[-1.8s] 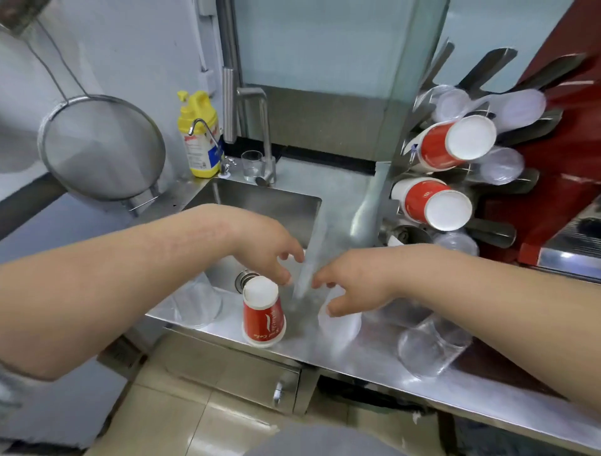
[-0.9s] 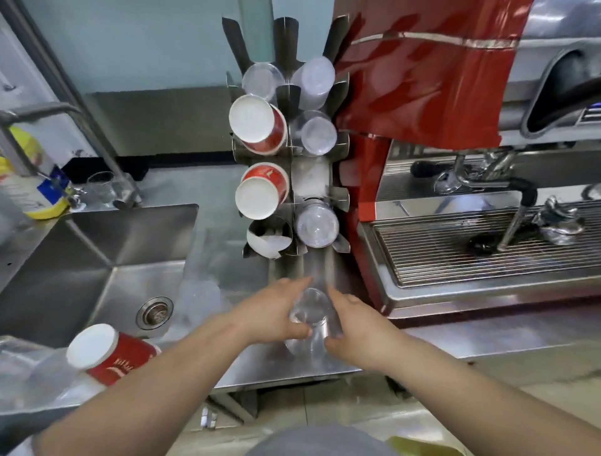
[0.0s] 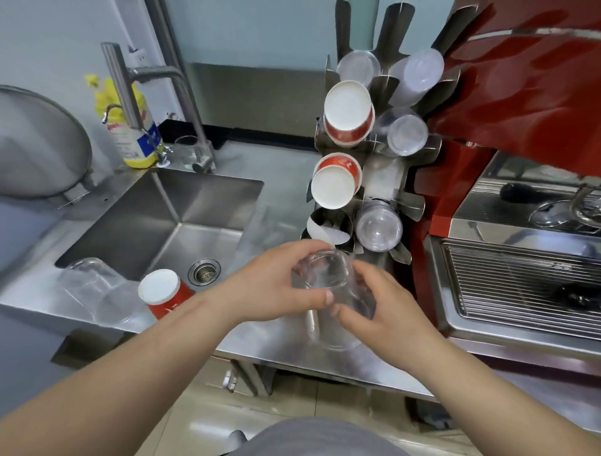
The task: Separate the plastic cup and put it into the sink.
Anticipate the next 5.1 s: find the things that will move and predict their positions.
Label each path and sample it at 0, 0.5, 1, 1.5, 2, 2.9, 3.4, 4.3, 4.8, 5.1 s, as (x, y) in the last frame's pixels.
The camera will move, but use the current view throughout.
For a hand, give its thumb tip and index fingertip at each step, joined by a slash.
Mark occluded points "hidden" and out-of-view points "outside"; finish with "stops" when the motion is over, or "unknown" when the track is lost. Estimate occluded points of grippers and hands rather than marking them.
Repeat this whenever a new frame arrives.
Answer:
clear plastic cup: (333, 299) (274, 270) (147, 229) outside (45, 255) (94, 291) (95, 290) (91, 283) (106, 211) (150, 157)
clear plastic cup: (100, 290) (100, 290) (100, 290) (100, 290) (100, 290) (98, 306) (99, 304) (90, 298) (96, 226) (139, 172)
left hand: (330, 293)/(336, 250) (252, 264)/(266, 209) (118, 227)/(125, 172) outside (22, 255)/(25, 211) (87, 293)/(87, 254) (89, 310)/(73, 262) (93, 309)/(83, 277) (110, 247)/(88, 201) (155, 198)/(134, 139)
right hand: (329, 307)/(333, 260) (269, 284)/(273, 232) (127, 240)/(144, 185) outside (35, 267)/(38, 235) (92, 294)/(98, 268) (75, 283)/(81, 241) (66, 286)/(60, 245) (80, 223)/(69, 164) (125, 170)/(118, 94)

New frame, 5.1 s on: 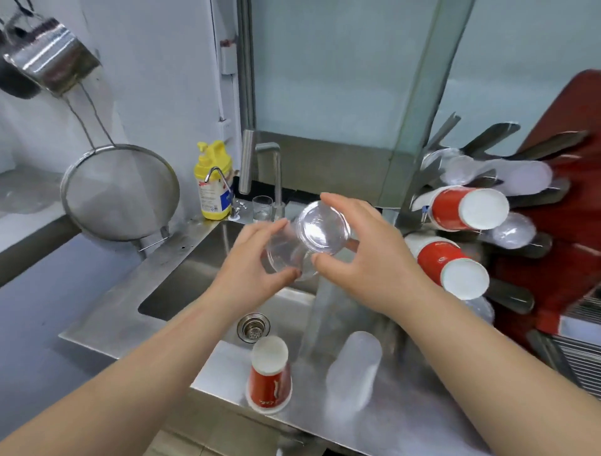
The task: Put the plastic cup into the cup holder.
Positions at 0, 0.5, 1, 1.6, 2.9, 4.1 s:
clear plastic cup: (309, 237) (479, 186) outside outside (554, 213) (523, 220)
clear plastic cup: (293, 247) (463, 190) outside (598, 203) hidden hidden
left hand: (297, 271)/(286, 216) (432, 226)/(427, 160) (565, 178)/(590, 105) (551, 228)/(596, 175) (533, 216)/(547, 192) (524, 212)/(510, 212)
right hand: (314, 254)/(318, 191) (493, 213)/(528, 128) outside outside (538, 228)/(573, 187) (502, 240)/(530, 203)

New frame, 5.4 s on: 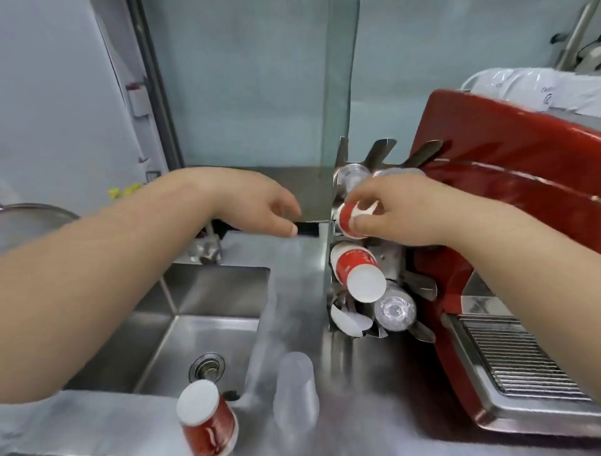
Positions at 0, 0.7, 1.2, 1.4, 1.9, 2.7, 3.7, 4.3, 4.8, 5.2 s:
tall frosted plastic cup: (296, 392) (296, 392) (303, 388) (310, 389) (328, 398) (415, 363) (495, 173) (441, 152) (421, 164) (417, 159)
left hand: (298, 230)/(304, 216) (286, 391)/(283, 339) (303, 396)/(299, 363) (306, 396)/(307, 365) (305, 433)/(313, 399) (366, 395)/(366, 346) (428, 203)/(428, 157) (409, 171)/(418, 154) (400, 175)/(413, 156) (406, 170)/(412, 150)
right hand: (348, 220)/(342, 205) (306, 391)/(304, 344) (301, 403)/(302, 351) (305, 403)/(309, 345) (331, 414)/(334, 365) (423, 384)/(441, 323) (491, 207)/(577, 121) (441, 165)/(482, 106) (422, 174)/(451, 129) (417, 168)/(449, 123)

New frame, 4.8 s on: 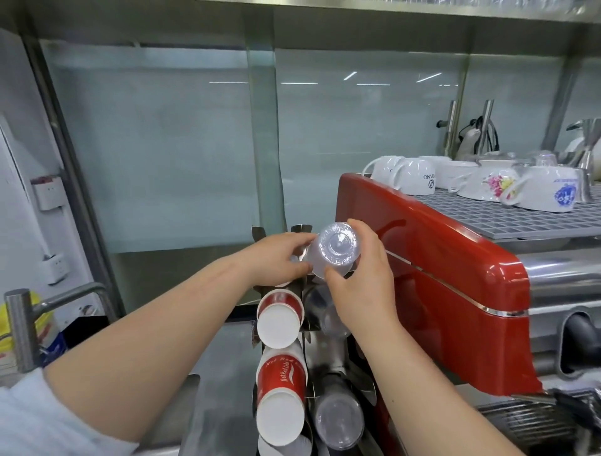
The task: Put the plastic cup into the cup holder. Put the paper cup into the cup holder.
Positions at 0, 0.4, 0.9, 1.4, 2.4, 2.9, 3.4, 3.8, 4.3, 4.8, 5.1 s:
tall frosted plastic cup: (332, 250) (331, 243) (328, 252) (325, 262) stops
left hand: (312, 265)/(325, 243) (319, 258)/(324, 235) (318, 259)/(328, 233) (318, 267)/(327, 245) (312, 265)/(318, 260) (214, 273)/(230, 265) (14, 431)/(57, 388) outside outside outside outside
right hand: (329, 267)/(347, 220) (326, 258)/(347, 212) (324, 263)/(342, 225) (328, 270)/(333, 241) (334, 272)/(335, 259) (269, 252)/(279, 248) (101, 394)/(108, 346) outside outside outside outside

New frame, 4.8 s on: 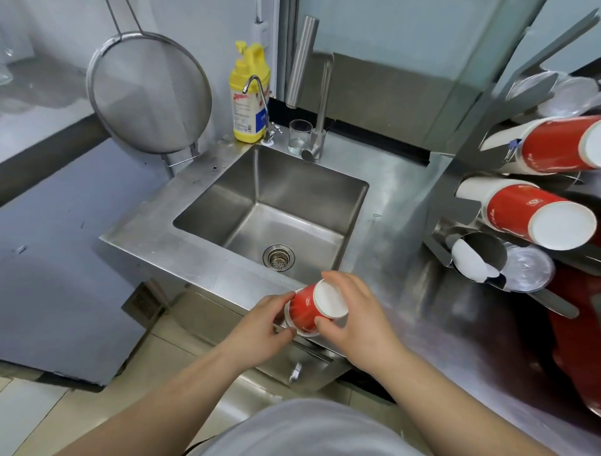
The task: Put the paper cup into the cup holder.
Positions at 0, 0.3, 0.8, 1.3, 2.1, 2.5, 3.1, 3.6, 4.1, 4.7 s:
red and white paper cup: (314, 307) (329, 307) (382, 243) (591, 97) outside outside outside outside outside outside
left hand: (291, 330)/(297, 294) (294, 318)/(302, 289) (335, 267)/(347, 230) (476, 159)/(497, 89) outside outside (586, 181)/outside (569, 171)/outside (565, 161)/outside (573, 155)/outside
right hand: (318, 320)/(319, 275) (335, 323)/(343, 279) (392, 239)/(408, 188) outside outside outside outside outside (600, 163)/outside outside

